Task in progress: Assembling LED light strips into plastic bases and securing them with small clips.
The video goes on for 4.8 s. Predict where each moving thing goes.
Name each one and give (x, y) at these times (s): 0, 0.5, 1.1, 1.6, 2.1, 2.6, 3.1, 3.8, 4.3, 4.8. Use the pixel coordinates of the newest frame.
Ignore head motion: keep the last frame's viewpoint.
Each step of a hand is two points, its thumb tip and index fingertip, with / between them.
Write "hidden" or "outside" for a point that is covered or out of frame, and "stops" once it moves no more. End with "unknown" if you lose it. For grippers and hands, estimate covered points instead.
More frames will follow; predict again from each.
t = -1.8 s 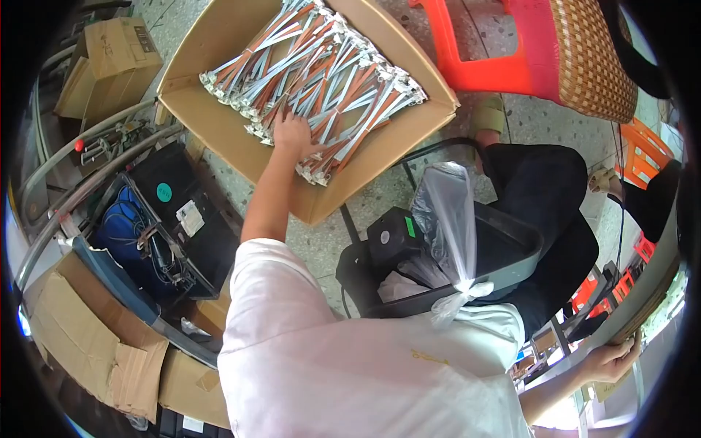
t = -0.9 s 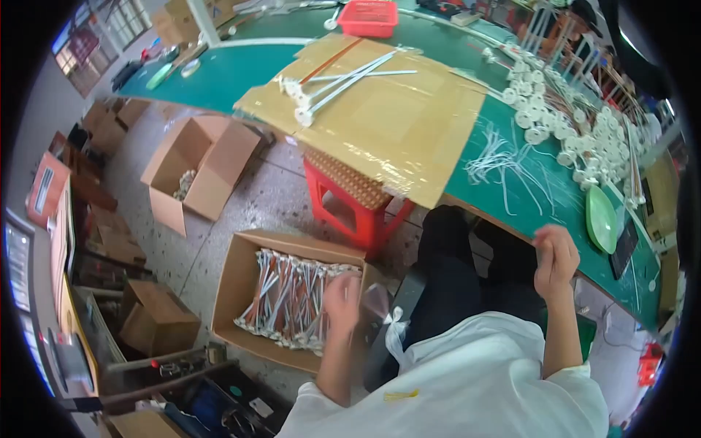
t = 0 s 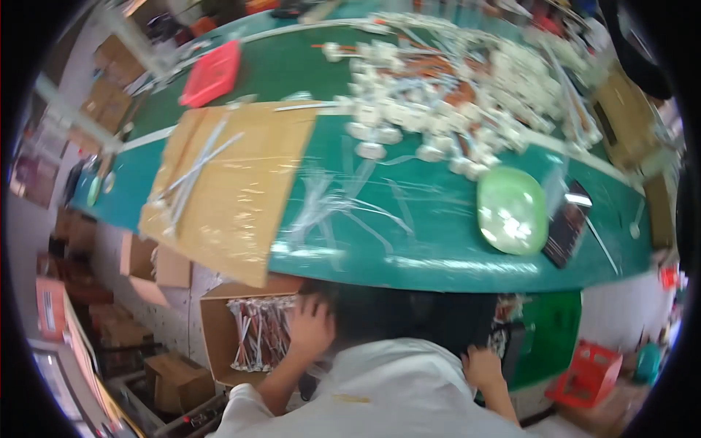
bundle of thin white wires: (325, 206) (325, 206) (325, 206) (325, 206) (325, 206) (318, 205) (332, 191) (328, 188) (319, 195) (319, 203)
green bowl of clear clips: (513, 210) (513, 210) (513, 210) (494, 232) (449, 228) (451, 235) stops
left hand: (333, 317)/(327, 304) (384, 348)/(374, 348) (411, 305)/(404, 316) (379, 106)/(362, 124) (357, 166)/(353, 142) (319, 231)/(304, 181) (326, 200)/(313, 180) (320, 208)/(312, 195) (321, 228)/(293, 191) (329, 229)/(307, 198)
right hand: (467, 356)/(474, 354) (479, 335)/(485, 330) (507, 312)/(513, 311) (500, 290)/(497, 279) (461, 290)/(461, 283) (394, 157)/(384, 151) (389, 188)/(396, 159) (401, 183)/(399, 173) (394, 164)/(386, 156) (337, 176)/(321, 177)

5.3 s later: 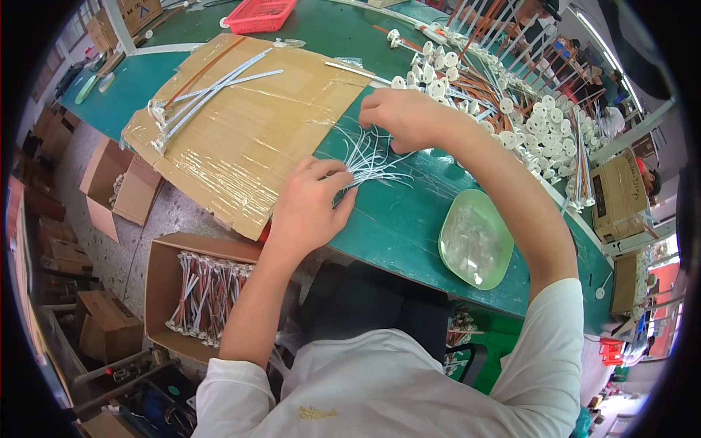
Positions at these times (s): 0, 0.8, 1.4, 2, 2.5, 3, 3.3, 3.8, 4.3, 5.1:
bundle of thin white wires: (364, 164) (357, 168) (360, 170) (362, 167) (356, 168) (361, 170) (362, 169) (356, 177) (372, 163) (358, 164)
left hand: (352, 187)/(352, 177) (352, 185)/(341, 154) (356, 186)/(347, 169) (355, 185)/(348, 175) (353, 182)/(342, 150) (355, 179)/(339, 147) (355, 182)/(341, 173) (355, 180)/(333, 136) (352, 177)/(348, 160) (425, 167)/(422, 149)
right hand: (393, 134)/(373, 126) (414, 125)/(411, 120) (405, 131)/(389, 121) (387, 120)/(380, 117) (391, 106)/(382, 97) (362, 134)/(363, 126) (354, 130)/(363, 122) (369, 159)/(362, 151) (435, 164)/(428, 158) (512, 174)/(512, 170)

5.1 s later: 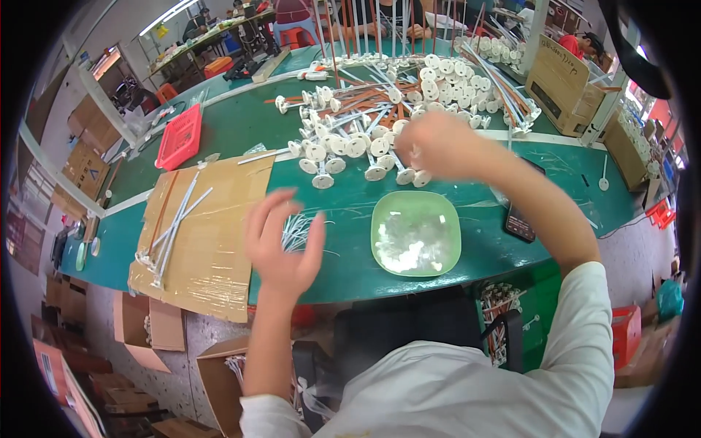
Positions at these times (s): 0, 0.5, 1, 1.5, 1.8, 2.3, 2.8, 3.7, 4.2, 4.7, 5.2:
LED strip with round white base: hidden hidden (372, 115) (418, 274) (428, 294) (430, 302) (425, 300) (458, 297) (468, 305) (497, 293) (472, 315)
left hand: (319, 216)/(303, 206) (390, 173)/(376, 186) (417, 203)/(427, 190) (447, 371)/(465, 347) (451, 378)/(468, 351) (444, 365)/(464, 349) (462, 371)/(471, 344) (451, 352)/(456, 345) (456, 376)/(459, 350) (453, 361)/(458, 338) (353, 364)/(351, 339)
right hand: (419, 158)/(419, 154) (395, 92)/(387, 88) (417, 190)/(415, 169) (458, 351)/(465, 347) (459, 361)/(468, 354) (460, 357)/(469, 349) (463, 359)/(475, 349) (472, 356)/(480, 355) (478, 366)/(481, 361) (491, 337)/(488, 302) (524, 280)/(528, 271)

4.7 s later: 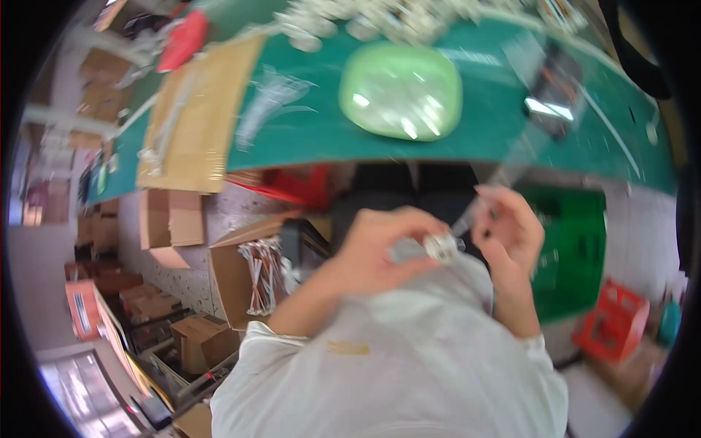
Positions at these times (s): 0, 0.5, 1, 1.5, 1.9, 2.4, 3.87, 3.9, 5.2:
LED strip with round white base: (498, 184) (436, 179) (106, 82) hidden hidden hidden hidden hidden hidden
LED strip with round white base: hidden hidden hidden hidden hidden hidden (252, 129) (248, 137) (392, 111)
left hand: (433, 259)/(441, 230) (309, 233)/(309, 200) (202, 119)/(212, 136) (214, 115)/(217, 136) (227, 101)/(221, 120) (362, 22)/(350, 41) (369, 212)/(369, 166) (360, 208)/(354, 159) (402, 194)/(390, 165)
right hand: (481, 240)/(486, 192) (510, 131)/(520, 126) (90, 62)/(86, 49) (207, 72)/(203, 67) (422, 101)/(410, 88) (357, 15)/(357, 2) (414, 136)/(412, 116) (407, 112)/(402, 91) (446, 100)/(445, 92)

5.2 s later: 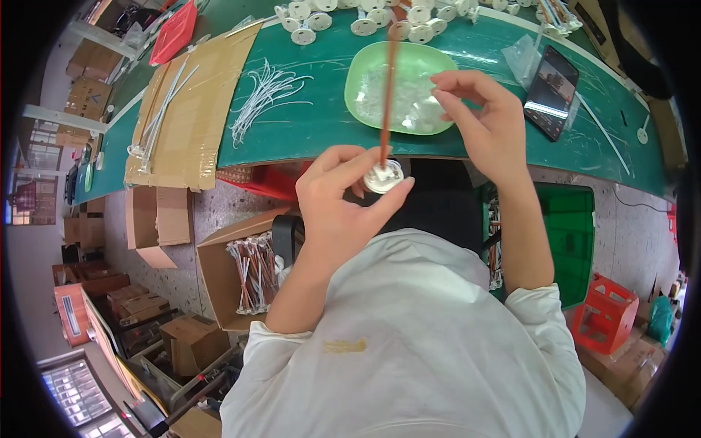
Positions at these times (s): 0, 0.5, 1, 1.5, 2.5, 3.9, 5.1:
LED strip with round white base: (389, 101) (321, 125) (357, 138) (373, 134) (366, 175) (458, 118) (153, 110)
left hand: (400, 186)/(387, 157) (395, 212)/(417, 150) (340, 248)/(414, 174) (350, 242)/(424, 182) (425, 234)/(428, 159) (430, 203)/(422, 186) (153, 142)/(143, 141)
right hand: (445, 91)/(444, 83) (432, 210)/(473, 196) (429, 233)/(437, 223) (439, 241)/(444, 233) (460, 221)/(467, 219) (452, 218)/(455, 211) (475, 112)/(478, 102)

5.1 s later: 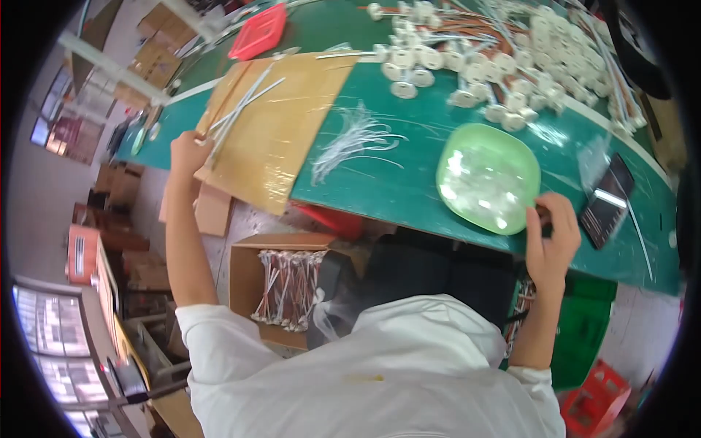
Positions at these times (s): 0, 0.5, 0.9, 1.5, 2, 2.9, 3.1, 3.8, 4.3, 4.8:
LED strip with round white base: (219, 109) (233, 88) hidden hidden hidden hidden hidden hidden hidden hidden
LED strip with round white base: hidden hidden hidden (521, 84) (485, 222) (498, 233) (501, 248) (519, 237) (383, 193) (383, 210)
left hand: (212, 142)/(202, 137) (245, 122)/(226, 110) (474, 62)/(470, 39) (499, 104)/(496, 99) (469, 320)/(492, 297) (472, 336)/(492, 278) (465, 347)/(496, 299) (454, 352)/(476, 312) (419, 332)/(441, 280) (430, 321)/(443, 269)
right hand: (538, 209)/(543, 201) (532, 206)/(534, 203) (534, 208)/(538, 205) (529, 212)/(546, 203) (495, 320)/(510, 311) (492, 325)/(503, 324) (499, 339)/(504, 329) (479, 336)/(478, 329) (510, 228)/(514, 227) (479, 196)/(476, 192)

